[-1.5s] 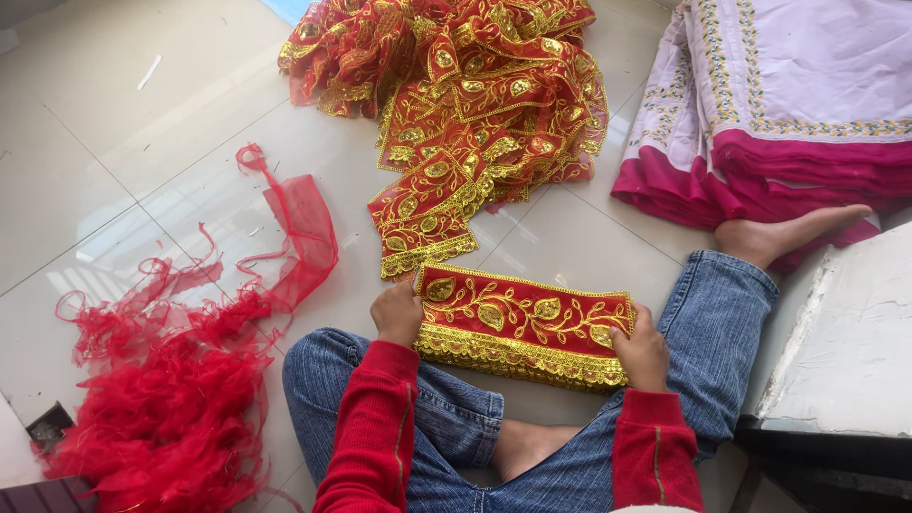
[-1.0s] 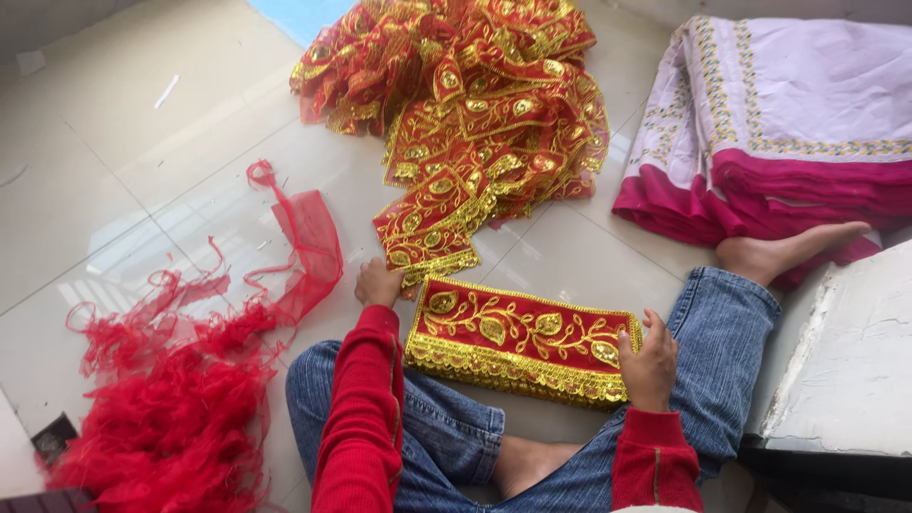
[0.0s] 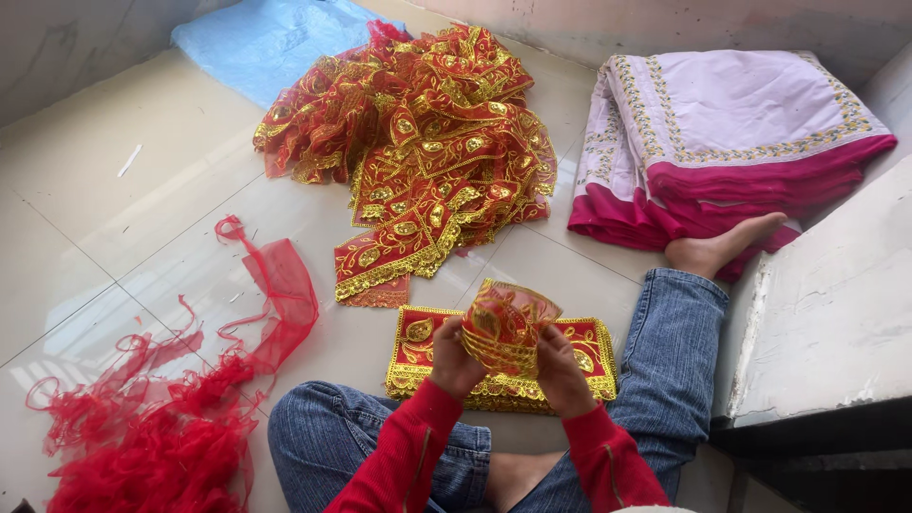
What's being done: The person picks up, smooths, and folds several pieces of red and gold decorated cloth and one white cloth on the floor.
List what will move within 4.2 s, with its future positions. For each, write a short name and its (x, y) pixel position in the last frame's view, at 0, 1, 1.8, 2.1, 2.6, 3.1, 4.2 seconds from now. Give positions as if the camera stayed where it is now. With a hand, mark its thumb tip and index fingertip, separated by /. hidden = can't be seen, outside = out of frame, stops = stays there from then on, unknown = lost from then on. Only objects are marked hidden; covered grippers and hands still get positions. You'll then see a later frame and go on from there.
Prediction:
red and gold embroidered cloth strip: (507, 328) (528, 322) (811, 416) (662, 396) (716, 441) hidden hidden
red and gold embroidered cloth strip: (396, 249) (396, 249) (396, 249) (396, 249) (396, 249) (396, 249) (415, 257)
left hand: (468, 313)/(498, 303) (458, 308)/(453, 293) (405, 297)/(413, 290) (406, 300)/(417, 294) (395, 292)/(405, 293) (748, 231)/(803, 213) (391, 293)/(378, 276)
right hand: (537, 337)/(522, 321) (604, 325)/(606, 320) (680, 458)/(736, 448) (685, 423)/(724, 418) (790, 490)/(793, 486) outside (700, 275)/(704, 268)

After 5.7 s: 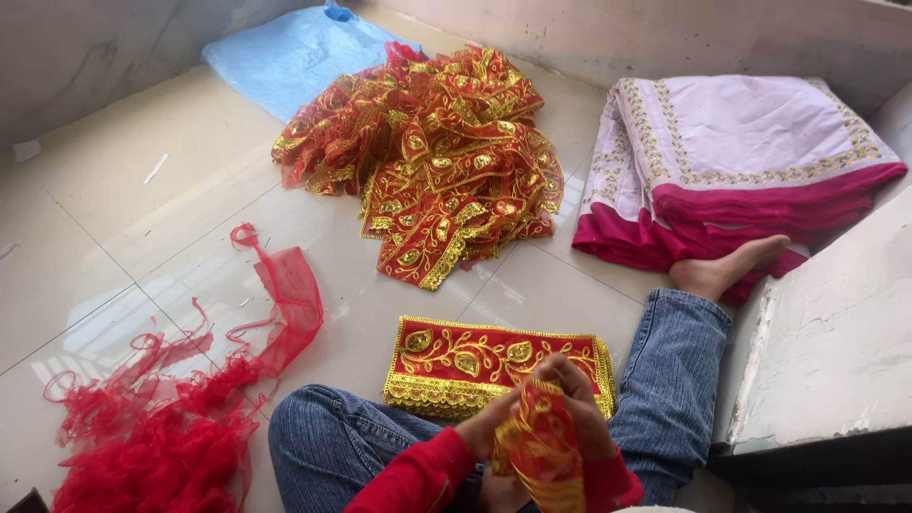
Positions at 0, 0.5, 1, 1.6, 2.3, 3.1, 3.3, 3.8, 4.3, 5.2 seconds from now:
red and gold embroidered cloth strip: (539, 445) (646, 451) (676, 466) (500, 363) stops
red and gold embroidered cloth strip: (430, 242) (430, 242) (430, 242) (430, 242) (430, 242) (430, 242) (430, 242) (427, 239) (416, 218) (419, 353)
left hand: (524, 379)/(554, 395) (547, 443)/(583, 487) (570, 499)/(566, 488) (400, 339)/(393, 338) (401, 367)/(387, 336) (390, 274)/(393, 268) (396, 276)/(390, 262) (405, 283)/(398, 270) (409, 248)/(402, 246) (344, 294)/(349, 286)
right hand: (542, 384)/(541, 368) (653, 396)/(657, 373) (751, 438)/(756, 408) (597, 325)/(604, 309) (599, 384)/(609, 323) (608, 340)/(626, 316) (609, 339)/(622, 317) (604, 338)/(615, 319) (600, 334)/(609, 316) (523, 387)/(516, 352)

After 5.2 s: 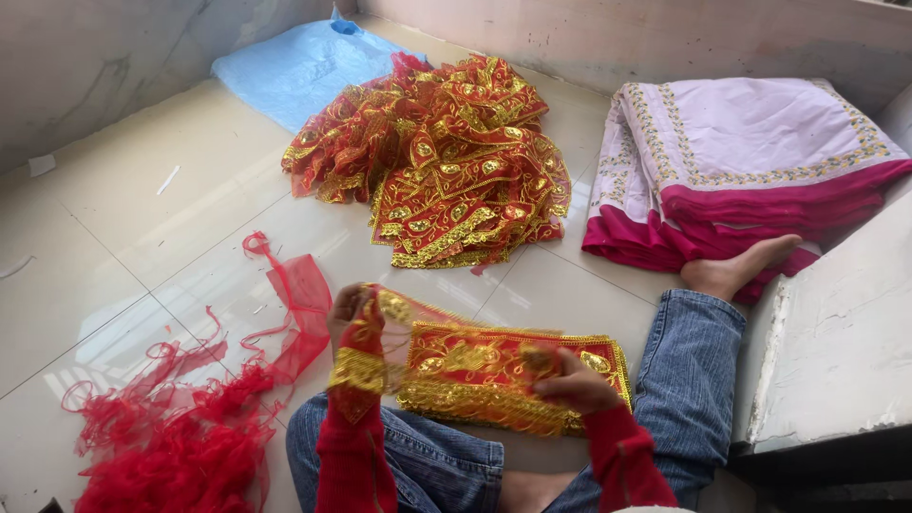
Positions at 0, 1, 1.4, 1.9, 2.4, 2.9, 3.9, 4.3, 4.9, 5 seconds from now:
red and gold embroidered cloth strip: (442, 356) (516, 392) (522, 390) (520, 375) (517, 386) stops
red and gold embroidered cloth strip: (445, 235) (445, 235) (445, 235) (445, 235) (445, 235) (445, 235) (455, 230) (391, 297) (496, 380) (503, 375)
left hand: (364, 299)/(368, 291) (427, 385)/(403, 355) (425, 361)/(419, 339) (424, 337)/(417, 310) (415, 320)/(410, 318) (420, 312)/(418, 312) (410, 292)/(414, 292) (375, 290)/(395, 269) (442, 326)/(531, 328) (444, 348)/(522, 327)
right hand: (544, 388)/(535, 353) (611, 391)/(613, 366) (622, 385)/(624, 360) (620, 377)/(630, 353) (622, 365)/(642, 350) (531, 308)/(534, 300) (429, 262)/(430, 260) (414, 325)/(408, 315) (539, 356)/(493, 356) (554, 351)/(513, 342)

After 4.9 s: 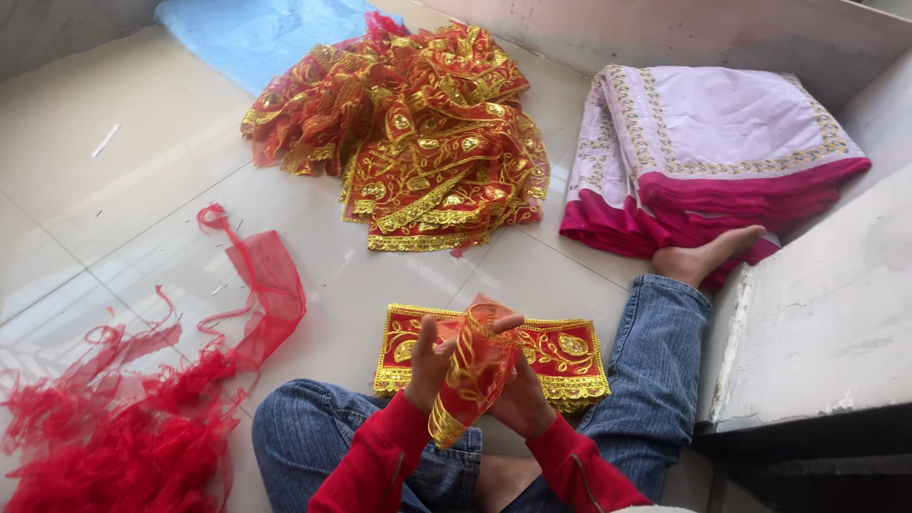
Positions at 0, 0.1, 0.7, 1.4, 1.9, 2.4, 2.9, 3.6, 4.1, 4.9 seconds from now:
red and gold embroidered cloth strip: (473, 368) (480, 363) (518, 306) (496, 355) (501, 356) (492, 361) stops
red and gold embroidered cloth strip: (425, 192) (425, 192) (425, 192) (425, 192) (425, 192) (425, 192) (425, 192) (425, 192) (423, 188) (382, 268)
left hand: (422, 315)/(513, 317) (424, 339)/(504, 317) (415, 303)/(422, 277) (399, 339)/(404, 294) (419, 333)/(419, 296) (499, 376)/(485, 339) (503, 381)/(478, 335) (460, 312)/(447, 297) (447, 292)/(448, 286) (345, 288)/(376, 254)
right hand: (517, 344)/(469, 343) (532, 339)/(491, 329) (631, 324)/(643, 310) (580, 361)/(584, 319) (571, 382)/(597, 327) (566, 386)/(604, 338) (532, 393)/(557, 347) (473, 235)/(472, 216) (478, 206)/(480, 202) (434, 320)/(406, 311)

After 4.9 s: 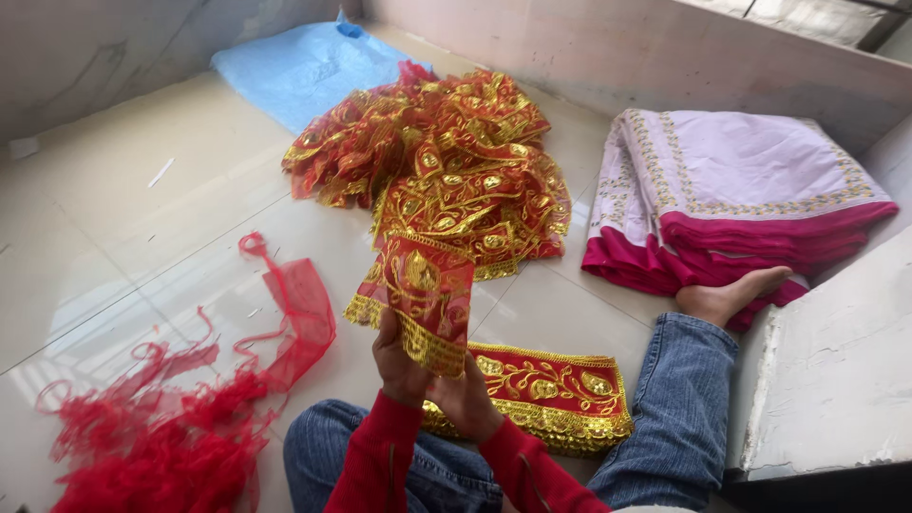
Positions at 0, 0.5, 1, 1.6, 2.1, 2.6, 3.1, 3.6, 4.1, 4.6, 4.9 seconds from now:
red and gold embroidered cloth strip: (416, 296) (444, 318) (514, 347) (526, 374) (527, 380) (499, 383) stops
red and gold embroidered cloth strip: (482, 254) (482, 254) (482, 254) (482, 254) (482, 254) (482, 254) (446, 257) (490, 286) (560, 412) (562, 446) (560, 441)
left hand: (380, 314)/(410, 284) (318, 335)/(360, 291) (400, 341)/(398, 323) (420, 373)/(420, 360) (423, 379)/(426, 358) (431, 347)/(429, 342) (422, 328)/(425, 326) (426, 333)/(465, 333) (453, 424)/(471, 382) (467, 474)/(435, 460) (471, 473)/(460, 468)
right hand: (461, 348)/(433, 339) (525, 321)/(520, 325) (601, 351)/(610, 355) (593, 383)/(605, 354) (604, 406)/(617, 348) (539, 331)/(546, 314) (482, 239)/(490, 235) (547, 216)/(546, 204) (657, 352)/(658, 344) (631, 377)/(626, 370) (628, 379)/(622, 372)

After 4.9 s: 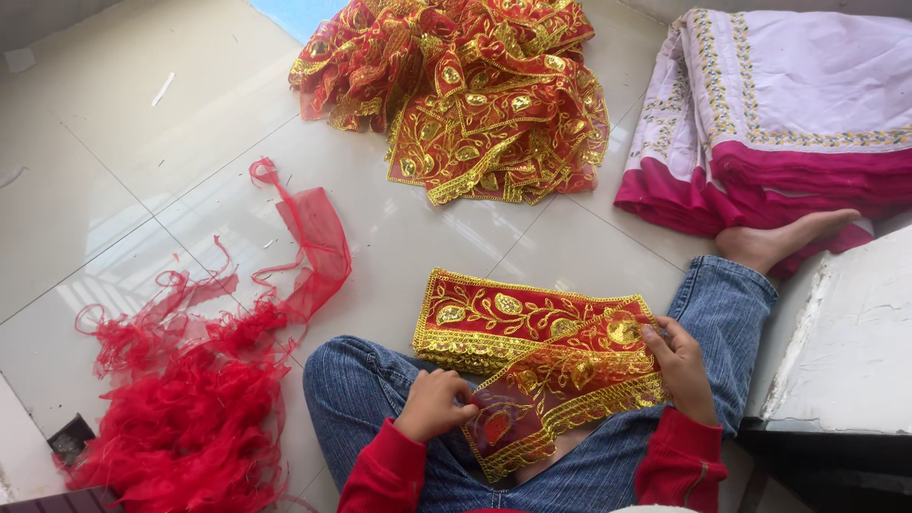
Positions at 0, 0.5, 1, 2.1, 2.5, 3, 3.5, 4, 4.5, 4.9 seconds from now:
red and gold embroidered cloth strip: (567, 385) (532, 340) (534, 331) (502, 340) stops
red and gold embroidered cloth strip: (475, 158) (475, 158) (475, 158) (475, 158) (475, 158) (475, 158) (461, 167) (456, 171) (387, 239) (478, 341)
left hand: (475, 411)/(464, 404) (425, 313)/(423, 303) (434, 285)/(439, 270) (516, 334)/(497, 289) (453, 255)/(433, 242) (447, 247)/(441, 241) (432, 245)/(436, 242) (412, 244)/(418, 241) (392, 245)/(424, 228) (453, 306)/(498, 271)
right hand: (648, 330)/(642, 321) (653, 326)/(652, 316) (639, 324)/(647, 314) (544, 344)/(568, 313) (496, 239)/(497, 243) (444, 195)/(444, 206) (440, 213)/(443, 221) (424, 219)/(431, 218) (462, 265)/(469, 238) (513, 331)/(482, 316)

